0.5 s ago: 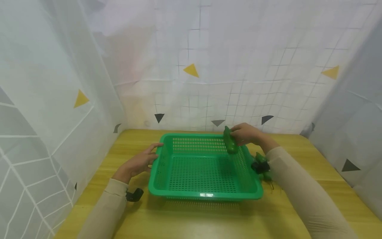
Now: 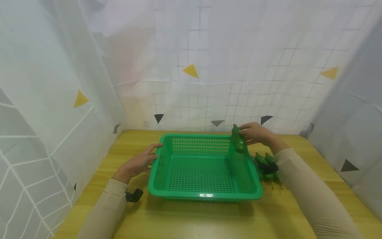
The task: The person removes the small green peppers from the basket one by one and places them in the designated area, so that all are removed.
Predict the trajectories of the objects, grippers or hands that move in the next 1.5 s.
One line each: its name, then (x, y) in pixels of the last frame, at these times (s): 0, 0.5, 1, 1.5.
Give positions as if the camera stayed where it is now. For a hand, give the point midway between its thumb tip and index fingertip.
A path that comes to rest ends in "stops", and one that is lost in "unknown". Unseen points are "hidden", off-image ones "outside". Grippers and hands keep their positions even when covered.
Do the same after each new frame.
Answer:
small green pepper: (238, 139) (250, 144) (260, 148) (269, 154)
right hand: (243, 133) (254, 135) (265, 139) (273, 145)

